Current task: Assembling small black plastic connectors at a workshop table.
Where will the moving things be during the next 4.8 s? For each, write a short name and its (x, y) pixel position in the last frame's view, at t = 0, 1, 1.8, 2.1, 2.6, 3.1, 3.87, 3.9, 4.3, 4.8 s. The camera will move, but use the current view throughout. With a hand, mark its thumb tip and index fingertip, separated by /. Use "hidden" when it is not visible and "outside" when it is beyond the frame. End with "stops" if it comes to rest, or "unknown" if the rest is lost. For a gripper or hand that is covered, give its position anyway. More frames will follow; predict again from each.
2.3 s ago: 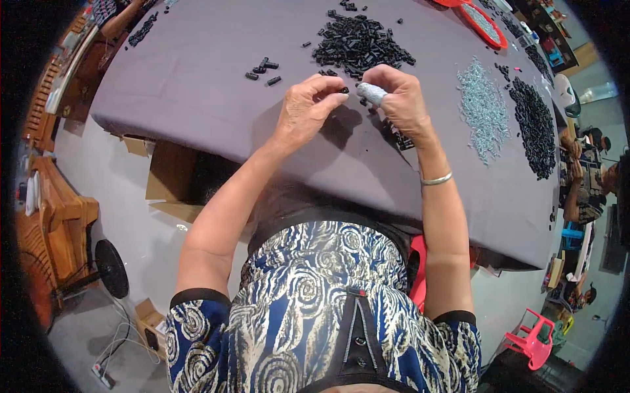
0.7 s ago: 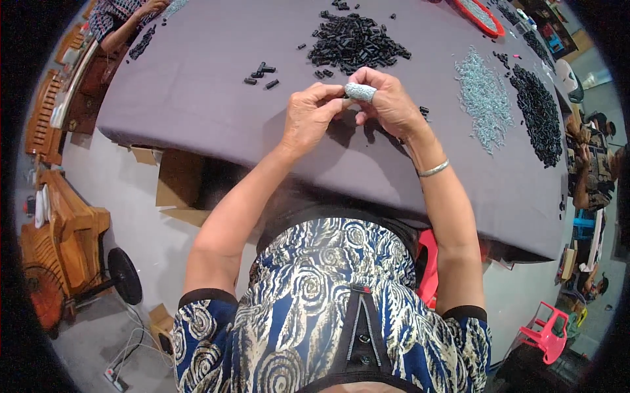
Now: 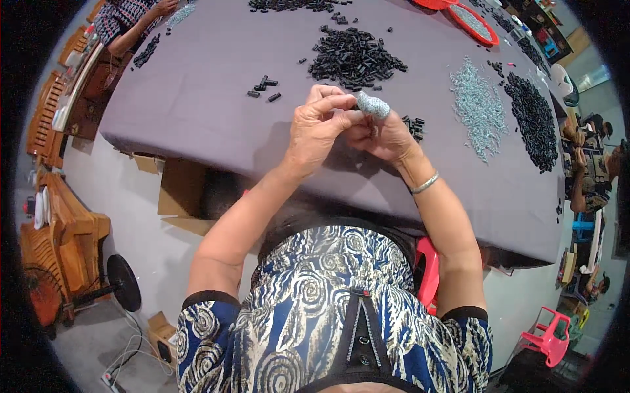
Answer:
small black plastic connector: (355, 102) (270, 83) hidden hidden hidden hidden hidden hidden hidden hidden
left hand: (357, 116)/(357, 100) (273, 87)/(272, 75) (334, 111)/(336, 99) (340, 117)/(341, 102) (345, 115)/(345, 103) (352, 116)/(355, 103) (335, 107)/(339, 100) (335, 107)/(339, 100) (334, 110)/(336, 102) (343, 112)/(346, 105)
right hand: (363, 92)/(350, 110) (417, 69)/(419, 83) (379, 107)/(368, 98) (366, 110)/(362, 105) (362, 110)/(355, 104) (368, 109)/(361, 108) (471, 145)/(470, 137) (470, 146)/(468, 138) (452, 132)/(451, 126) (389, 109)/(387, 105)

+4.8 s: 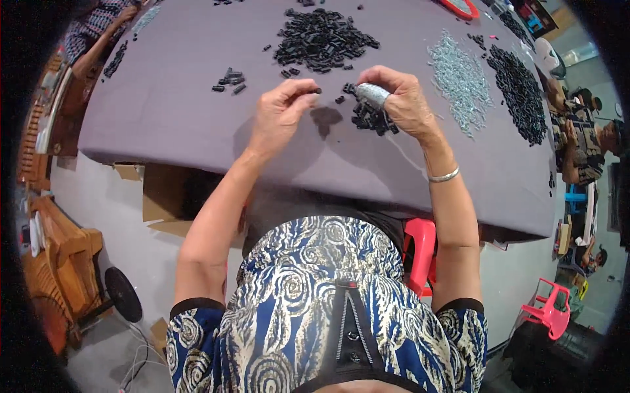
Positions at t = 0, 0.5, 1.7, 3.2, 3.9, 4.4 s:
small black plastic connector: (317, 90) (325, 94) (326, 100) (331, 106) (308, 81) (315, 87)
left hand: (313, 96)/(316, 89) (322, 99)/(326, 91) (326, 107)/(329, 99) (327, 111)/(329, 99) (307, 88)/(309, 83) (312, 92)/(314, 84)
right hand: (362, 89)/(360, 84) (338, 90)/(336, 88) (340, 98)/(340, 96) (337, 103)/(337, 103) (362, 91)/(354, 82) (344, 91)/(334, 84)

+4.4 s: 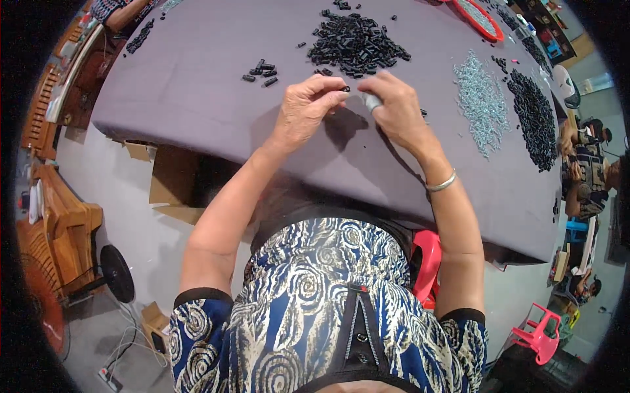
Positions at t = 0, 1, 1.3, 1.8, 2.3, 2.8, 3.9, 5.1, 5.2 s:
small black plastic connector: (345, 89) (353, 98) (352, 98) (358, 90) (372, 102) (362, 91) (256, 64) hidden hidden
left hand: (342, 94)/(345, 87) (352, 103)/(352, 98) (352, 103)/(354, 97) (353, 100)/(355, 91) (368, 112)/(371, 97) (360, 100)/(361, 91) (252, 56)/(251, 51) (347, 91)/(362, 68) (359, 105)/(376, 82)
right hand: (373, 98)/(364, 89) (365, 96)/(361, 88) (364, 97)/(360, 88) (378, 85)/(367, 93) (384, 89)/(353, 110) (371, 83)/(369, 113) (326, 125)/(351, 133) (450, 65)/(446, 67) (457, 68)/(453, 69)

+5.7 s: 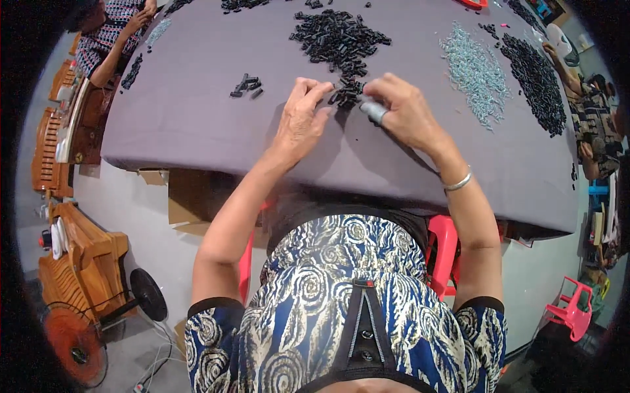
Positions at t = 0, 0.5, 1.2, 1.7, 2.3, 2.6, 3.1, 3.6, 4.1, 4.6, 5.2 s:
small black plastic connector: hidden hidden hidden hidden (357, 94) (353, 97) (355, 101) (353, 101) (349, 97) (345, 94) (342, 101)
left hand: (327, 110)/(333, 87) (332, 111)/(342, 100) (320, 105)/(327, 87) (323, 108)/(330, 89) (346, 106)/(343, 84) (354, 111)/(349, 85) (353, 110)/(345, 87) (352, 108)/(347, 90) (349, 108)/(347, 96) (335, 108)/(339, 98) (338, 109)/(338, 100)
right hand: (370, 103)/(370, 92) (376, 88)/(368, 80) (394, 80)/(389, 71) (361, 98)/(353, 90) (365, 95)/(359, 88) (362, 97)/(356, 90) (364, 95)/(356, 95) (363, 94)/(355, 95) (356, 102)/(354, 99) (360, 94)/(353, 96) (454, 110)/(459, 107)

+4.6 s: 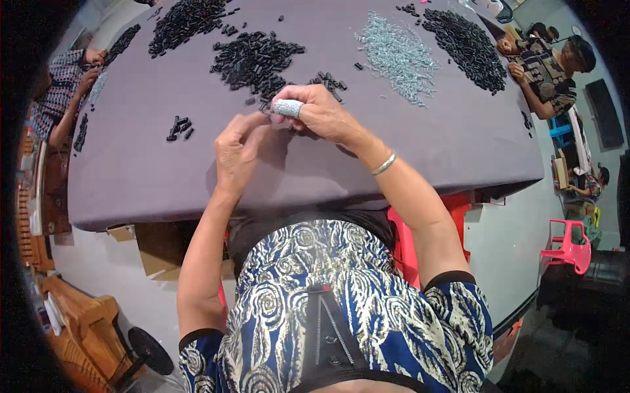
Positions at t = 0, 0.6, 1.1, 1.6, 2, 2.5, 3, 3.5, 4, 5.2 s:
small black plastic connector: (268, 112) (265, 120) (268, 117) (265, 116) (265, 119) (263, 119) (245, 113) (248, 113) (250, 113) (269, 117)
left hand: (261, 128)/(262, 117) (263, 128)/(262, 120) (268, 125)/(268, 115) (264, 124)/(267, 113) (264, 125)/(267, 113) (259, 123)/(260, 113) (248, 119)/(244, 109) (249, 118)/(247, 109) (252, 119)/(249, 109) (268, 124)/(268, 115)
right hand: (278, 109)/(273, 112) (381, 97)/(386, 92) (291, 100)/(293, 102) (264, 104)/(266, 105) (265, 109)/(268, 108) (273, 106)/(272, 105) (321, 78)/(320, 78) (316, 98)/(316, 91) (308, 80)/(304, 76) (284, 101)/(281, 101)

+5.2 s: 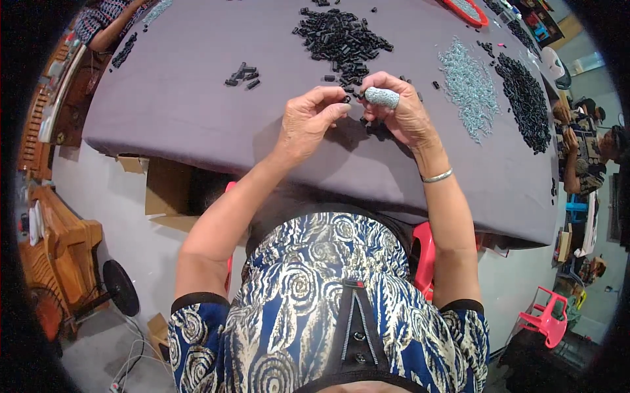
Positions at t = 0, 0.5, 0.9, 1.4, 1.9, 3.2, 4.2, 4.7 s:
small black plastic connector: (346, 99) (346, 100) (346, 100) (349, 102) (349, 105) (348, 99) (353, 96) (360, 101)
left hand: (344, 106)/(346, 97) (344, 106)/(346, 96) (344, 108)/(345, 98) (346, 110)/(349, 100) (345, 110)/(352, 103) (347, 109)/(351, 102) (349, 108)/(351, 98) (363, 114)/(366, 97)
right hand: (371, 90)/(367, 89) (371, 86)/(368, 88) (365, 90)/(359, 91) (363, 91)/(361, 94) (355, 97)/(353, 98) (363, 102)/(363, 102) (380, 73)/(368, 112) (370, 89)/(358, 110)

